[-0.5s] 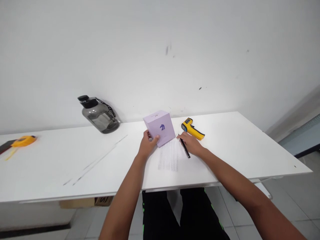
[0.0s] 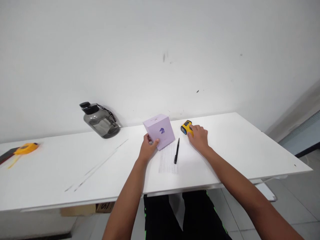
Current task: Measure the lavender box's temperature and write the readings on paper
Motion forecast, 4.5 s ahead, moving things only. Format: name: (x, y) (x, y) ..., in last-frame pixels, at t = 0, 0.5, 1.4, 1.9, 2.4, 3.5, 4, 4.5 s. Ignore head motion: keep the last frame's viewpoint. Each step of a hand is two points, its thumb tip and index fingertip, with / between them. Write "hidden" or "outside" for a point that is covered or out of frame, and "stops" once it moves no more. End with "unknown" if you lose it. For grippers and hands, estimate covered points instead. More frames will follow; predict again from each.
yellow infrared thermometer: (187, 127) (186, 121) (173, 140) (172, 139) (171, 138) (173, 142) (191, 127) (194, 125)
right hand: (189, 133)/(188, 127) (187, 130)/(191, 122) (170, 150)/(174, 148) (169, 150)/(174, 148) (168, 148)/(173, 146) (170, 151)/(172, 146) (182, 135)/(185, 131) (184, 132)/(186, 130)

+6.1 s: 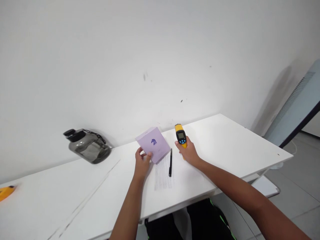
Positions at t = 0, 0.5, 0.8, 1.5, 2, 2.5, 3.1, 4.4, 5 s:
yellow infrared thermometer: (181, 135) (180, 136) (180, 136) (180, 134) (178, 139) (176, 139) (177, 137) (180, 139) (184, 141)
black pen: (170, 163) (170, 163) (170, 163) (170, 163) (170, 163) (170, 163) (170, 163) (170, 163) (161, 162)
right hand: (175, 141)/(179, 141) (175, 142)/(178, 141) (175, 142)/(178, 141) (178, 137)/(182, 134) (178, 145)/(181, 138) (176, 144)/(179, 139) (177, 141)/(179, 138) (179, 144)/(182, 138) (170, 159)/(171, 162)

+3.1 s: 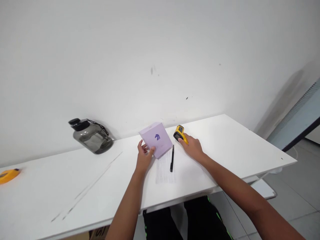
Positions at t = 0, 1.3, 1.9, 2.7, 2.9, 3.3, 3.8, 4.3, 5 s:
lavender box: (156, 140) (156, 140) (155, 139) (157, 140) (157, 140) (151, 136) stops
yellow infrared thermometer: (180, 134) (182, 136) (186, 139) stops
black pen: (172, 159) (172, 159) (165, 157) (186, 149) stops
left hand: (153, 146)/(142, 140) (154, 146)/(143, 140) (152, 145)/(142, 139) (154, 147)/(139, 139) (154, 147)/(139, 139) (150, 147)/(132, 140) stops
right hand: (180, 138)/(181, 135) (181, 141)/(185, 135) (172, 155)/(172, 158) (173, 148)/(177, 154) stops

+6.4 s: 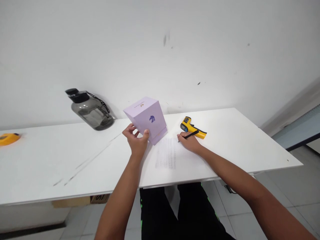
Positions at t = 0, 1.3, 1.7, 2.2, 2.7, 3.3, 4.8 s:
lavender box: (148, 120) (146, 121) (146, 122) (153, 125) (155, 126) (151, 126) (145, 121)
black pen: (189, 136) (190, 136) (188, 139) (189, 137) (187, 139) (185, 142) (180, 145)
left hand: (147, 131)/(133, 130) (136, 124)/(131, 130) (135, 124)/(132, 130) (143, 127)/(138, 130) unknown
right hand: (177, 135)/(183, 141) (177, 133)/(181, 141) (174, 135)/(178, 141) (173, 138)/(180, 131) (172, 143)/(178, 133) (172, 147)/(175, 136) (179, 137)/(174, 135)

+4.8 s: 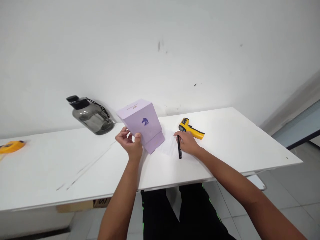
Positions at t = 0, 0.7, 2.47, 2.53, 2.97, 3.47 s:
yellow infrared thermometer: (190, 129) (190, 129) (166, 136) (167, 134) (160, 131) (159, 130)
black pen: (179, 146) (201, 114) (195, 126) stops
right hand: (178, 138)/(173, 137) (207, 118)/(207, 116) (165, 150)/(166, 142) (165, 149)/(167, 142) (156, 144)/(159, 139) (156, 145)/(158, 140)

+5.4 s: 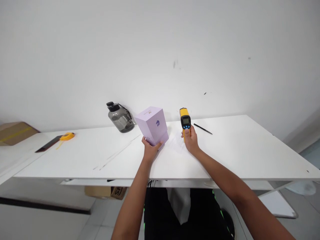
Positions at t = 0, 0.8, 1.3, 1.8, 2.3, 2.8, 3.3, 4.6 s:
lavender box: (153, 126) (153, 126) (153, 125) (153, 125) (153, 126) (153, 125) (154, 128) (156, 133)

